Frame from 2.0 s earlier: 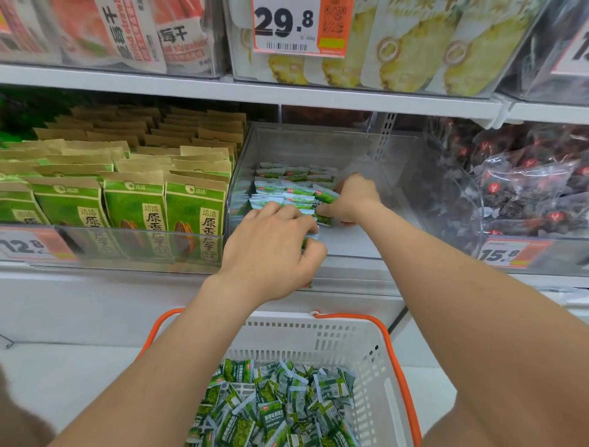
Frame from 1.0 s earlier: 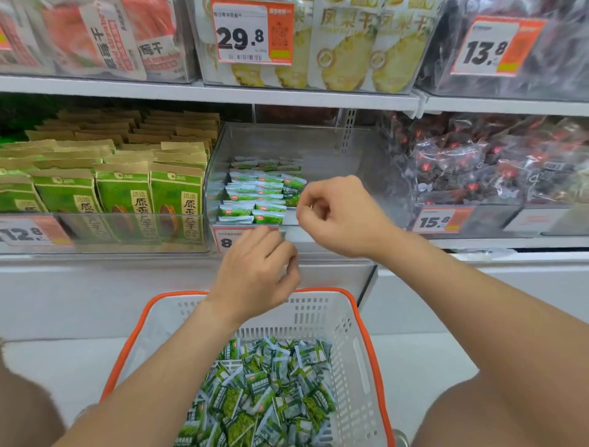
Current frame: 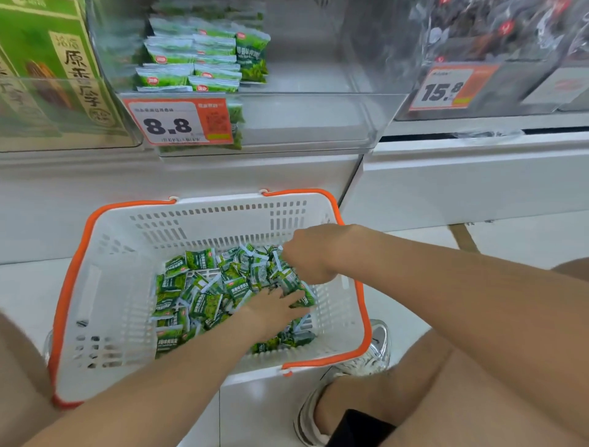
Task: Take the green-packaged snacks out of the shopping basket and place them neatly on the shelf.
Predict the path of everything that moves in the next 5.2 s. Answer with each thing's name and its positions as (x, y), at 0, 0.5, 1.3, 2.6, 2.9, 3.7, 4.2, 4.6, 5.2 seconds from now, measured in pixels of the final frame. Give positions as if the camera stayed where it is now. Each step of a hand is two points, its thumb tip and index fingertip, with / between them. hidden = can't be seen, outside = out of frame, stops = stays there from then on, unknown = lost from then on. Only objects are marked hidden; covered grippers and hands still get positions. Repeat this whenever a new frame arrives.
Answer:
small green pea snack packet: hidden hidden (275, 209) (251, 59) (251, 59) (255, 64) stops
left hand: (266, 317)/(310, 304) (263, 309)/(264, 314) (288, 238)/(261, 210) (237, 101)/(222, 96) (236, 104)/(219, 96) (248, 278)/(257, 273) (206, 325)/(226, 317) (239, 312)/(234, 301) (232, 171)/(236, 167)
right hand: (308, 260)/(312, 268) (310, 257)/(314, 263) (278, 209)/(282, 206) (248, 63)/(277, 52) (262, 81)/(277, 84) (293, 270)/(298, 279) (295, 296)/(293, 304) (284, 278)/(281, 284) (261, 172)/(267, 171)

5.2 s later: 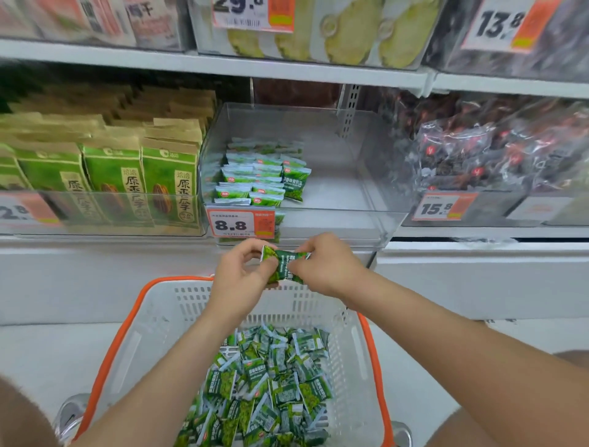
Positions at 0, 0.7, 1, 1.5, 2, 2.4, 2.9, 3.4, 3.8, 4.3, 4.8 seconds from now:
small green pea snack packet: (284, 265) (297, 191) (309, 180) (294, 181) (292, 184) (293, 185) (293, 185) (293, 185) (293, 185) (293, 185) hidden
small green pea snack packet: hidden hidden hidden hidden hidden hidden hidden hidden (276, 323) (290, 267) (302, 168)
left hand: (272, 259)/(275, 256) (291, 204)/(282, 197) (275, 194)/(271, 193) (272, 200)/(269, 200) (272, 197)/(268, 197) (268, 247)/(263, 240) (216, 380)/(234, 348) (215, 405)/(225, 388) (275, 330)/(273, 319) (275, 246)/(275, 248) (254, 182)/(260, 178)
right hand: (294, 261)/(298, 261) (300, 172)/(302, 181) (319, 159)/(323, 165) (295, 186)/(309, 173) (301, 177)/(316, 158) (280, 243)/(289, 242) (298, 346)/(297, 351) (286, 341)/(277, 342) (305, 298)/(299, 299) (283, 275)/(295, 266) (305, 171)/(314, 163)

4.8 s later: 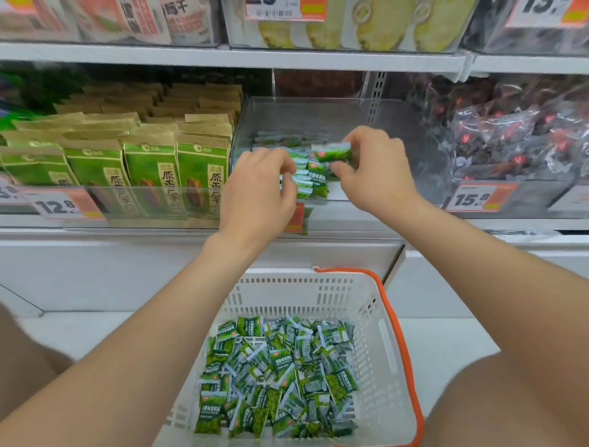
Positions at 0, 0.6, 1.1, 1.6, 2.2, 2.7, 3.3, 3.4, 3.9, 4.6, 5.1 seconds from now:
small green pea snack packet: (331, 160) (318, 182) (319, 181) (319, 181) (319, 181) (319, 181) (319, 181) (319, 181) hidden hidden hidden
small green pea snack packet: hidden hidden hidden hidden hidden (296, 333) (311, 258) (310, 251) (330, 161) (320, 192) (321, 199)
left hand: (285, 175)/(290, 171) (289, 183)/(301, 193) (288, 182)/(301, 174) (280, 341)/(272, 350) (246, 428)/(243, 410) (290, 330)/(294, 324) (300, 223)/(304, 241) (298, 214)/(303, 231) (292, 201)/(295, 199) (304, 209)/(297, 200) (294, 226)/(290, 228)
right hand: (334, 163)/(344, 156) (325, 185)/(338, 172) (330, 177)/(327, 175) (322, 316)/(321, 317) (304, 353)/(304, 358) (319, 307)/(316, 310) (311, 264)/(323, 255) (307, 259)/(321, 248) (326, 171)/(337, 172) (317, 192)/(342, 183) (334, 170)/(334, 185)

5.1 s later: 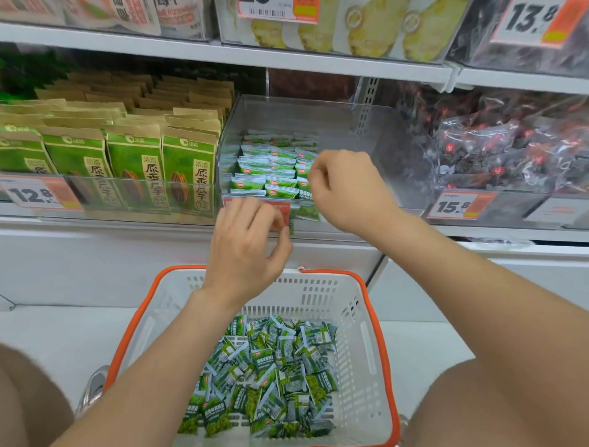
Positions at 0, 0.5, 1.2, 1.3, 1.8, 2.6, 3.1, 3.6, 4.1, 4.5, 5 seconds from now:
small green pea snack packet: hidden hidden hidden hidden (305, 321) (331, 166) (308, 200) (307, 195) (307, 201) stops
left hand: (279, 226)/(275, 228) (291, 384)/(289, 396) (274, 422)/(287, 419) (282, 408)/(295, 408) (311, 297)/(305, 293) (288, 181)/(284, 185) (281, 190)/(278, 188) (280, 186)/(278, 198) (286, 185)/(284, 179) (280, 317)/(269, 327) (240, 412)/(252, 384)
right hand: (322, 172)/(321, 187) (336, 349)/(335, 359) (335, 356)/(329, 362) (335, 353)/(328, 358) (309, 326)/(315, 311) (316, 170)/(326, 169) (296, 214)/(323, 195) (296, 201)/(325, 184) (322, 169)/(319, 173) (315, 323)/(318, 322) (298, 340)/(295, 345)

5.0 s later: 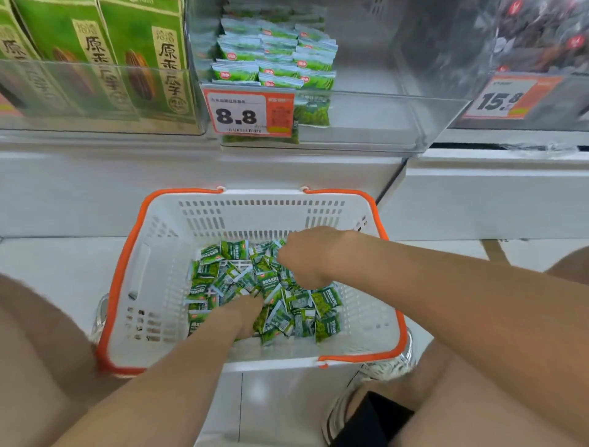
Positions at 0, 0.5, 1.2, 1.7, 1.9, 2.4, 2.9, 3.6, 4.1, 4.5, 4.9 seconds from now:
small green pea snack packet: hidden (270, 293) (294, 73) (335, 54) (330, 95) (312, 99) stops
left hand: (249, 326)/(259, 302) (265, 298)/(264, 292) (312, 42)/(276, 34) (270, 46)/(285, 21) (273, 60)/(290, 72) (283, 34)/(289, 54) (291, 219)/(272, 225) (222, 326)/(261, 316) (229, 332)/(247, 318) (220, 326)/(234, 321) (267, 286)/(278, 280)
right hand: (305, 261)/(302, 267) (304, 247)/(299, 251) (291, 109)/(315, 78) (322, 67)/(337, 50) (330, 105)/(363, 64) (307, 107)/(334, 74) (304, 160)/(306, 151) (291, 268)/(290, 273) (286, 263)/(282, 267) (287, 265)/(284, 269) (283, 250)/(287, 251)

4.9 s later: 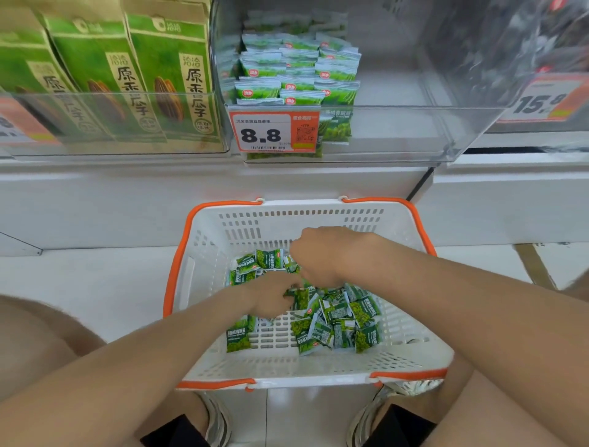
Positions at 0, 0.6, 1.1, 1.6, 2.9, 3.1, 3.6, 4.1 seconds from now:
small green pea snack packet: (301, 297) (319, 194) (366, 69) (338, 132) (334, 125) stops
small green pea snack packet: hidden hidden hidden hidden hidden hidden (346, 281) (360, 170)
left hand: (290, 297)/(302, 291) (310, 141)/(310, 175) (298, 134)/(310, 98) (305, 134)/(300, 120) (300, 330)/(319, 326) (313, 326)/(324, 327) (341, 268)/(343, 270) (361, 130)/(362, 142)
right hand: (308, 264)/(312, 265) (308, 190)/(322, 184) (360, 55)/(374, 46) (366, 90)/(346, 98) (388, 288)/(386, 293) (380, 284)/(380, 290) (373, 273)/(370, 269) (358, 164)/(363, 154)

